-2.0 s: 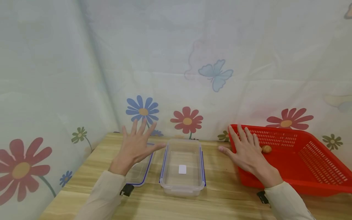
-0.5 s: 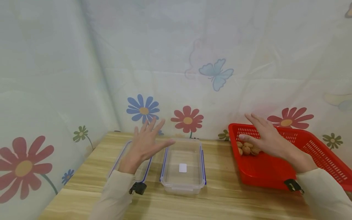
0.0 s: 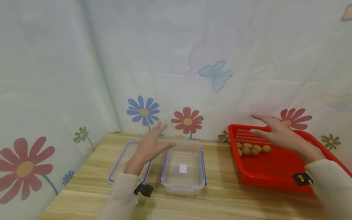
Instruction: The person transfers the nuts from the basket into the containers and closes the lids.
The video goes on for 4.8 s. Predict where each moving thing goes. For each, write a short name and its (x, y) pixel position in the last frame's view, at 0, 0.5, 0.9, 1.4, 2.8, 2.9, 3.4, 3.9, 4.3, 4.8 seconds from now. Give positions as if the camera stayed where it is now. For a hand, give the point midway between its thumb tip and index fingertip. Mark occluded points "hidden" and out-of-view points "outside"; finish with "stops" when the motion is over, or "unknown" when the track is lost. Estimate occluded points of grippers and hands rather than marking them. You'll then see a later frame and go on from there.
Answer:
light brown walnut: (266, 149) (266, 149) (266, 149) (266, 149) (266, 149) (267, 150) (269, 153) (265, 145) (259, 138) (246, 131)
left hand: (168, 133) (166, 137) (165, 140) (165, 143) stops
right hand: (245, 124) (253, 123) (256, 127) (257, 132) (258, 147) (259, 148) (259, 149) (257, 143) (250, 136) (239, 130)

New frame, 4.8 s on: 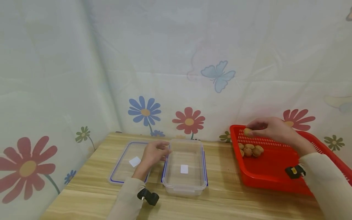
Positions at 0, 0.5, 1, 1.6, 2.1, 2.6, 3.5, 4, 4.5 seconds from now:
light brown walnut: (248, 132) (232, 131) (212, 139) (195, 150) (183, 161) (178, 170) (174, 179) stops
right hand: (241, 131) (227, 131) (209, 139) (192, 148) (179, 159) (173, 168) (170, 177) (170, 177) (172, 172)

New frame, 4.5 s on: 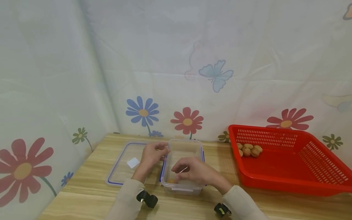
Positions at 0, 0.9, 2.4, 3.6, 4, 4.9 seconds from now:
right hand: (170, 173) (192, 147) (235, 125) (247, 137) (248, 143) (247, 151)

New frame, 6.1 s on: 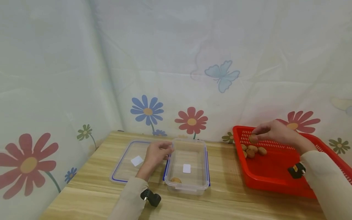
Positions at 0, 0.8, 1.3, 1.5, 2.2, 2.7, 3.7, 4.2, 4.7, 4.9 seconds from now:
darker brown walnut: (254, 139) (235, 129) (218, 137) (211, 142) (200, 153) (195, 163) (190, 178) (188, 181) stops
right hand: (246, 136) (231, 127) (215, 136) (209, 140) (198, 150) (192, 159) (185, 175) (184, 180) stops

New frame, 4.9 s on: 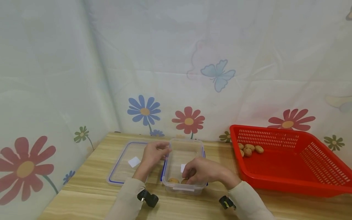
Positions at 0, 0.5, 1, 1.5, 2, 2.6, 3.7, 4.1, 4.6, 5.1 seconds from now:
right hand: (182, 179) (186, 168) (192, 154) (204, 144) (223, 135) (239, 133) (248, 137) (250, 142) (249, 146) (251, 150)

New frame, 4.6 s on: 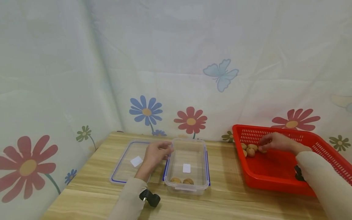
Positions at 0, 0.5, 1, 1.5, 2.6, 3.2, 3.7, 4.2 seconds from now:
light brown walnut: (262, 150) (263, 152) (264, 153) (262, 150) (245, 131) (225, 133) (209, 143) (197, 161)
right hand: (252, 146) (254, 150) (255, 151) (253, 148) (238, 130) (220, 132) (204, 142) (192, 160)

